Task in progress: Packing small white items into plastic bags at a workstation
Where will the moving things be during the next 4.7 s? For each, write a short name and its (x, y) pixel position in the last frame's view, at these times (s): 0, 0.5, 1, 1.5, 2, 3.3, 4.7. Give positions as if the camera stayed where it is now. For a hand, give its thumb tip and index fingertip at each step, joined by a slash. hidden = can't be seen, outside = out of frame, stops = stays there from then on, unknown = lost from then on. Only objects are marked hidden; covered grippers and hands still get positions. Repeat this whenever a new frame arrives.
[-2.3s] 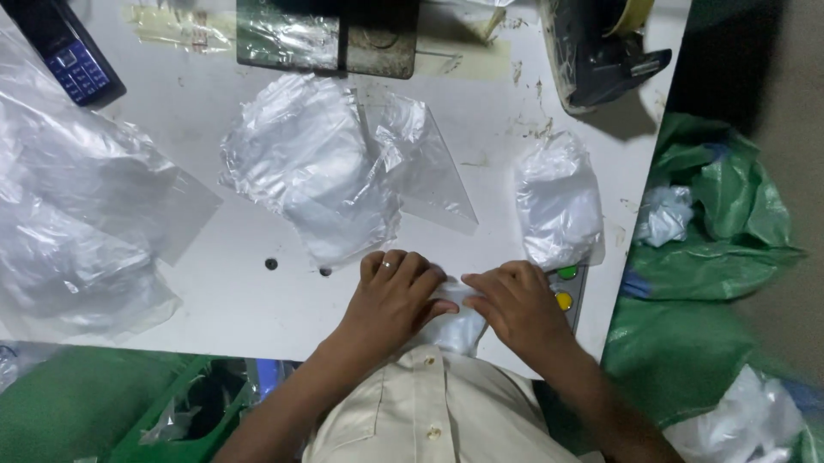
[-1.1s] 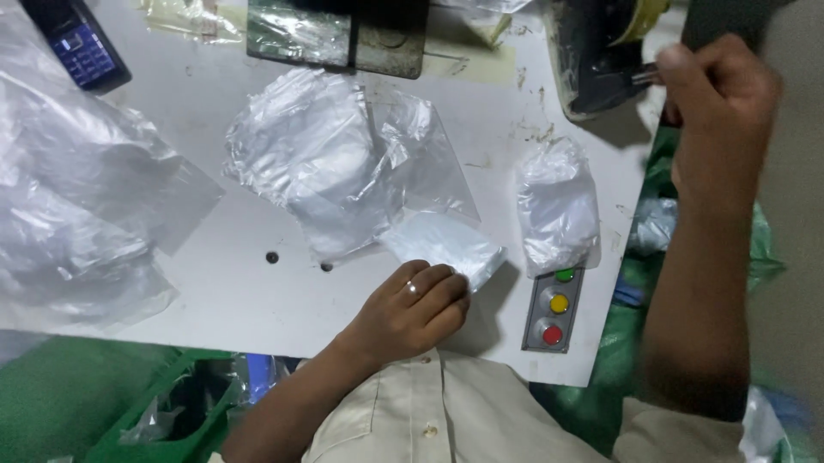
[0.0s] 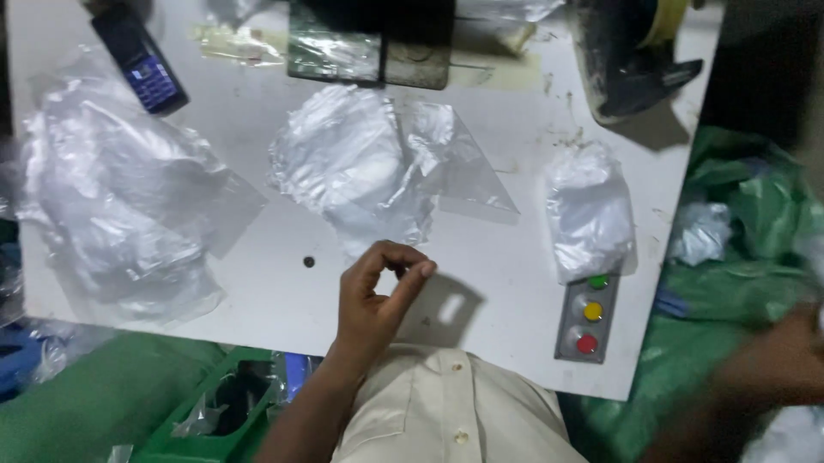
stack of white plastic bags: (350, 167) (350, 167) (350, 167) (373, 178) (460, 374) (453, 342) (478, 260)
clear plastic bag: (461, 165) (461, 165) (470, 235) (530, 228) (393, 241) hidden hidden
left hand: (430, 265)/(422, 261) (353, 192)/(337, 177) (447, 281)/(445, 271) (345, 175)/(320, 168) (396, 401)/(430, 385) (433, 306)/(418, 338) (230, 223)/(214, 232)
right hand: outside (478, 208)/(487, 169) (488, 253)/(488, 253) (515, 256)/(525, 259) (478, 344)/(458, 337) (460, 371)/(456, 332) (453, 280)/(467, 246)

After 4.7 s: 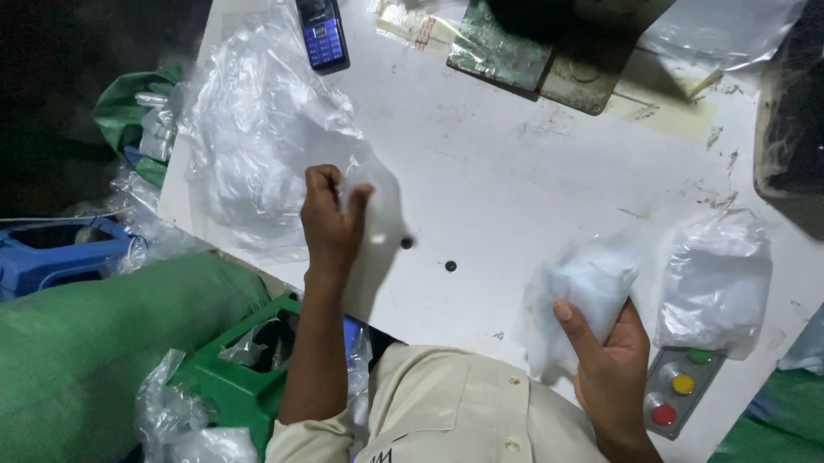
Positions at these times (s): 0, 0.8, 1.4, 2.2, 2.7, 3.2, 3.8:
stack of white plastic bags: (590, 293) (526, 290) (538, 248) (594, 236) (566, 254) (524, 327) (517, 320)
clear plastic bag: (350, 174) (499, 293) (539, 244) (603, 236) (571, 254) (528, 326) (520, 319)
left hand: (366, 184)/(342, 187) (499, 250)/(497, 279) (555, 268)/(532, 279) (575, 267)/(603, 238) (549, 236)/(573, 206) (525, 310)/(523, 290) (516, 302)/(521, 268)
right hand: (563, 305)/(582, 276) (520, 306)/(525, 299) (537, 290)/(551, 261) (620, 260)/(605, 260) (571, 263)/(618, 223) (543, 315)/(548, 295) (529, 314)/(546, 276)

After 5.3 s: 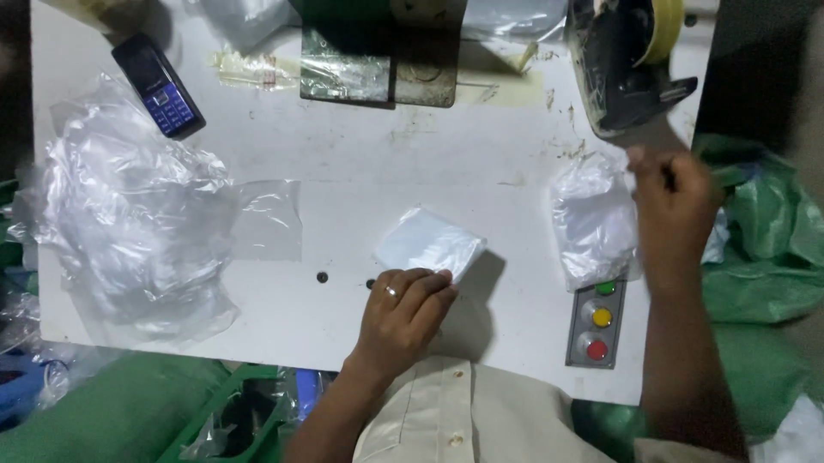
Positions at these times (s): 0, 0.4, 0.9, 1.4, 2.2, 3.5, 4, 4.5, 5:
stack of white plastic bags: (431, 247) (466, 251) (806, 252) hidden hidden hidden hidden hidden hidden
clear plastic bag: (431, 247) (466, 251) (806, 252) hidden hidden hidden hidden hidden hidden
clear plastic bag: (266, 220) (266, 220) (266, 220) (266, 220) (266, 220) (266, 220) (266, 220) (265, 210) (298, 241)
stack of white plastic bags: (515, 18) (515, 18) (515, 18) (515, 18) (607, 59) (448, 368) (429, 290) (464, 277) (435, 298)
stack of white plastic bags: (245, 21) (245, 21) (245, 21) (245, 21) outside (405, 169) stops
left hand: (452, 285)/(451, 288) (470, 292)/(470, 290) (408, 222)/(416, 224) (222, 15)/(224, 58) (223, 23)/(191, 53) (424, 403)/(396, 310) (411, 312)/(419, 286) (307, 216)/(275, 222) (322, 255)/(325, 251)
right hand: (634, 151)/(642, 182) (481, 272)/(492, 276) (751, 278)/(810, 262) (578, 15)/(581, 30) (600, 77)/(678, 85) (473, 358)/(453, 369) (439, 310)/(444, 300) (446, 293)/(455, 254) (422, 307)/(424, 260)

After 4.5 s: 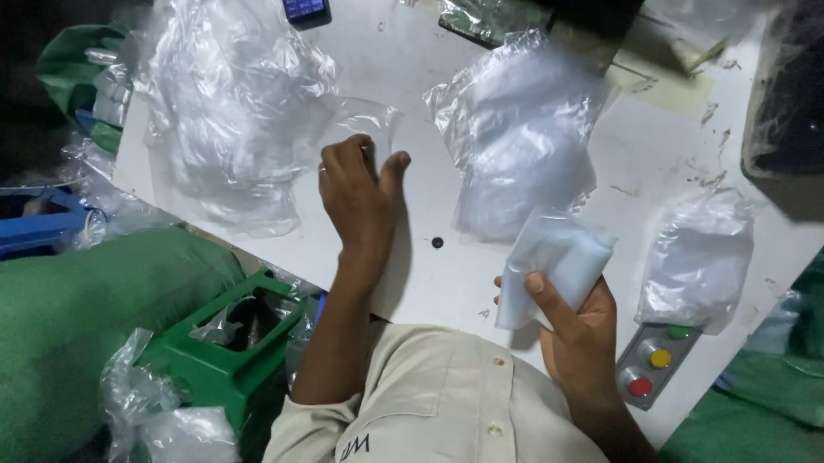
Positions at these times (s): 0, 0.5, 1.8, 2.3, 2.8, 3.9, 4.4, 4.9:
clear plastic bag: (363, 131) (390, 174) (471, 216) (449, 252) (455, 293) (484, 249) (502, 258) (525, 326)
stack of white plastic bags: (556, 268) (524, 278) (477, 216) (448, 252) (454, 293) (485, 249) (502, 258) (525, 326)
left hand: (403, 151)/(368, 147) (409, 197)/(413, 193) (487, 251)/(473, 232) (446, 246)/(447, 225) (448, 282)/(441, 269) (479, 291)/(474, 294) (513, 300)/(509, 297) (528, 294)/(515, 289)
right hand: (531, 278)/(545, 241) (506, 284)/(518, 237) (537, 242)/(525, 223) (472, 253)/(465, 224) (457, 298)/(477, 227) outside (761, 215)/(753, 244) (550, 288)/(564, 264)

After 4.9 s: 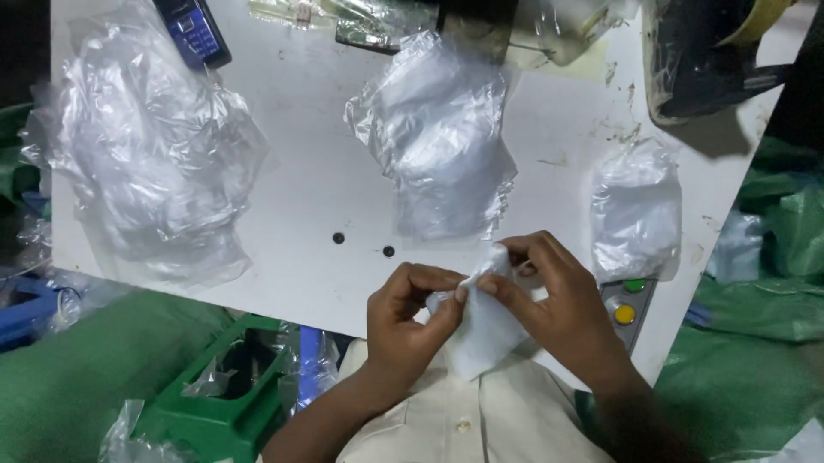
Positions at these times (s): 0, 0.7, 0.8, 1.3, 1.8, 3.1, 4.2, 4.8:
clear plastic bag: (479, 319) (550, 275) stops
stack of white plastic bags: (479, 319) (550, 275) stops
stack of white plastic bags: (438, 139) (437, 133) (451, 138) (464, 344) (471, 276) (454, 258) (440, 251) (448, 241)
clear plastic bag: hidden hidden hidden hidden hidden (395, 228) (432, 244) (457, 242)
left hand: (462, 292)/(451, 290) (423, 133)/(346, 101) (428, 130)/(383, 117) (441, 360)/(459, 334) (412, 272)/(386, 234) (382, 217)/(400, 231) (461, 257)/(452, 255) (472, 259)/(469, 256)
right hand: (487, 280)/(498, 252) (464, 218)/(478, 183) (465, 221)/(478, 191) (497, 361)/(475, 337) (480, 289)/(473, 276) (455, 258)/(458, 251) (461, 279)/(451, 266) (469, 259)/(456, 230)

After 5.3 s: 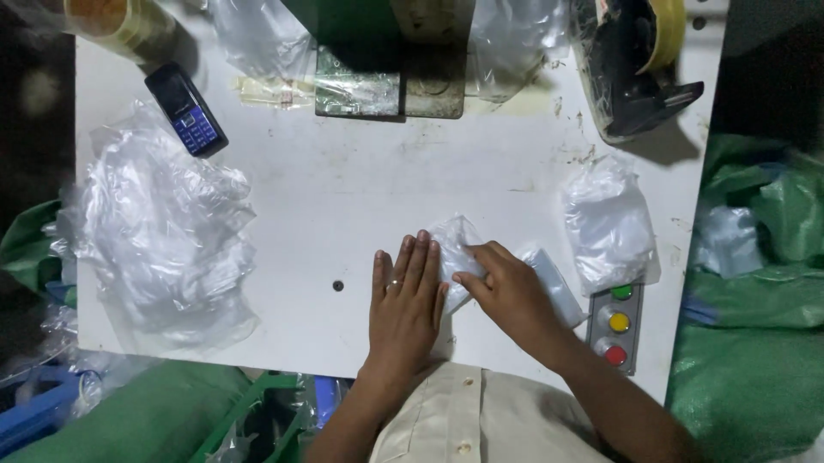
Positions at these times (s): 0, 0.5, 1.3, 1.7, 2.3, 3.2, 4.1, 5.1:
clear plastic bag: (551, 286) (551, 286) (551, 286) (551, 286) (551, 286) (551, 286) (561, 355) hidden
stack of white plastic bags: (551, 286) (551, 286) (551, 286) (551, 286) (551, 286) (551, 286) (561, 355) hidden
stack of white plastic bags: (451, 257) (429, 278) (449, 261) (432, 255) (462, 323) (459, 274) (547, 323) hidden
clear plastic bag: (451, 257) (429, 278) (449, 261) (432, 255) (462, 323) (459, 274) (547, 323) hidden
thick crinkled bundle of white bags: (609, 225) (609, 225) (609, 225) (609, 225) (609, 225) (609, 225) (609, 225) (501, 294)
left hand: (446, 282)/(436, 243) (424, 275)/(417, 268) (417, 273)/(393, 267) (428, 251)/(414, 230) (453, 300)/(443, 294) (463, 309)/(457, 311) (520, 302)/(515, 298) (482, 280)/(492, 260)
right hand: (457, 275)/(459, 253) (443, 354)/(432, 316) (457, 294)/(473, 249) (445, 352)/(436, 289) (473, 304)/(468, 282) (671, 54)/(667, 76) (550, 320)/(544, 298) (509, 347)/(525, 305)

